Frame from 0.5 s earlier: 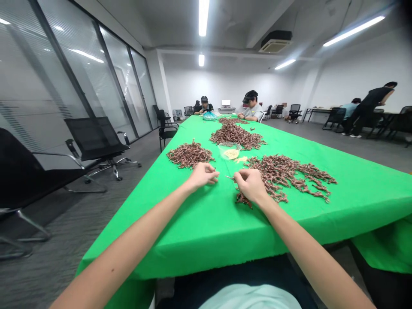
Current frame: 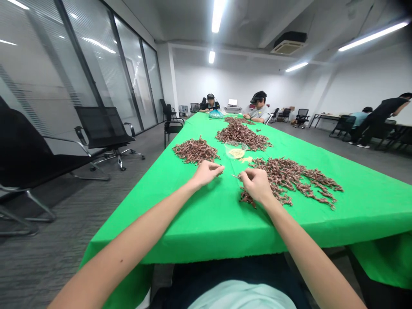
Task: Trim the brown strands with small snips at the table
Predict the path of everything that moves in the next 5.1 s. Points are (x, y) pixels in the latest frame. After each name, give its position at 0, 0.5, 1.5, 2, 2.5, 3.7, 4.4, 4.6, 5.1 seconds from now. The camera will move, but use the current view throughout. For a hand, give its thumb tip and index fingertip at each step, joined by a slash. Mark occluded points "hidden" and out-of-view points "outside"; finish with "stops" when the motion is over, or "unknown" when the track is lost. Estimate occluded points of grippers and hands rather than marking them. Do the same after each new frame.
small metal snips: (236, 176) (236, 177) (235, 181) stops
brown strand: (220, 173) (220, 176) (224, 181) stops
left hand: (226, 168)/(224, 173) (228, 171)/(225, 172) (228, 179)/(225, 178) (230, 181)/(226, 180) (230, 180)/(230, 178) (232, 184)/(229, 181) stops

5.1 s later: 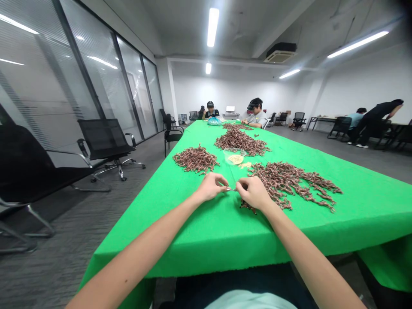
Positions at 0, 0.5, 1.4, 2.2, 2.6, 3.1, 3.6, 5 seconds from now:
small metal snips: (234, 190) (231, 179) (240, 174) stops
brown strand: (227, 189) (225, 183) (229, 175) (230, 174) (230, 174) (228, 176) (225, 175) (232, 174)
left hand: (234, 191)/(228, 187) (229, 191)/(226, 183) (234, 184)/(232, 174) (233, 180)/(229, 172) (233, 180)/(227, 173) (231, 174)/(225, 172) (229, 170)/(224, 170) (232, 177)/(227, 169)
right hand: (237, 184)/(243, 194) (232, 174)/(238, 182) (245, 169)/(244, 173) (246, 170)/(246, 175) (245, 171)/(246, 174) (246, 170)/(246, 175) (245, 171)/(245, 175) (243, 171)/(243, 179)

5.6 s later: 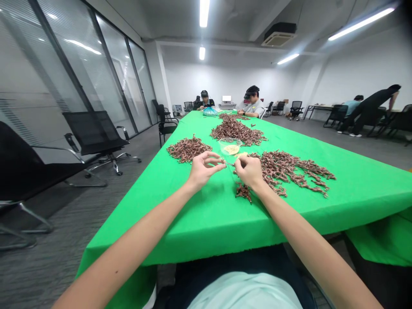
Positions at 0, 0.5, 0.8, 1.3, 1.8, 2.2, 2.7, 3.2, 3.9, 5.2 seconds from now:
brown strand: (223, 161) (223, 161) (222, 162) (222, 163) (223, 162) (223, 162) (224, 161) (224, 163) (224, 164) (229, 168)

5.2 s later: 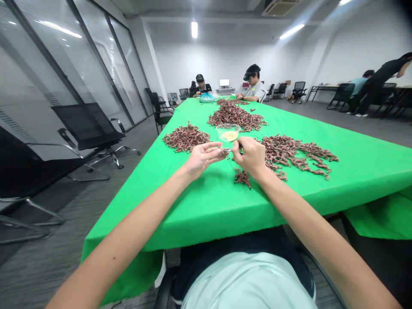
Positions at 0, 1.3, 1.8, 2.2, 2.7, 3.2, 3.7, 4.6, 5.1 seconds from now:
brown strand: (226, 154) (223, 151) (220, 146) (221, 146) (221, 147) (221, 148) (221, 149) (220, 149) (214, 152)
left hand: (223, 152)/(222, 146) (225, 152)/(218, 143) (224, 147)/(215, 142) (223, 148)/(214, 142) (224, 149)/(215, 143) (224, 149)/(215, 144) (224, 150)/(215, 142) (225, 152)/(218, 144) (221, 149)/(212, 145)
right hand: (235, 144)/(236, 148) (234, 144)/(234, 152) (231, 143)/(232, 155) (233, 142)/(233, 155) (233, 142)/(234, 155) (232, 143)/(232, 156) (231, 143)/(232, 157) (229, 145)/(232, 159) (231, 144)/(235, 156)

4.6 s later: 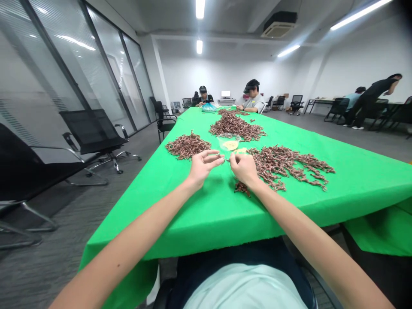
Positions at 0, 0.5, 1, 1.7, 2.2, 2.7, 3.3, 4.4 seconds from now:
brown strand: (222, 158) (216, 161) (218, 167) (219, 167) stops

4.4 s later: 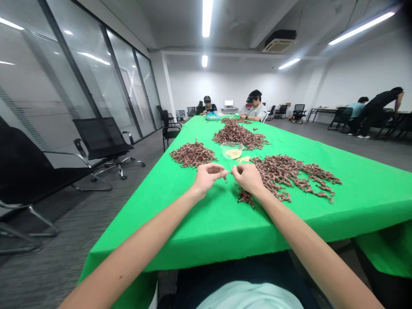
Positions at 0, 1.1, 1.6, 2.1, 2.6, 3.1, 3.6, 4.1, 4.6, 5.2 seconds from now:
brown strand: (225, 177) (223, 173) (224, 171) (224, 172) (225, 173) (224, 172) (224, 169) (230, 170) stops
left hand: (230, 173)/(224, 171) (229, 172)/(227, 170) (230, 172)/(227, 168) (227, 169)/(224, 165) (226, 167)/(227, 167) (226, 167)/(227, 169) (224, 165)/(227, 165) (232, 173)/(226, 163) stops
right hand: (233, 168)/(237, 178) (232, 167)/(237, 181) (233, 168)/(236, 183) (238, 163)/(240, 173) stops

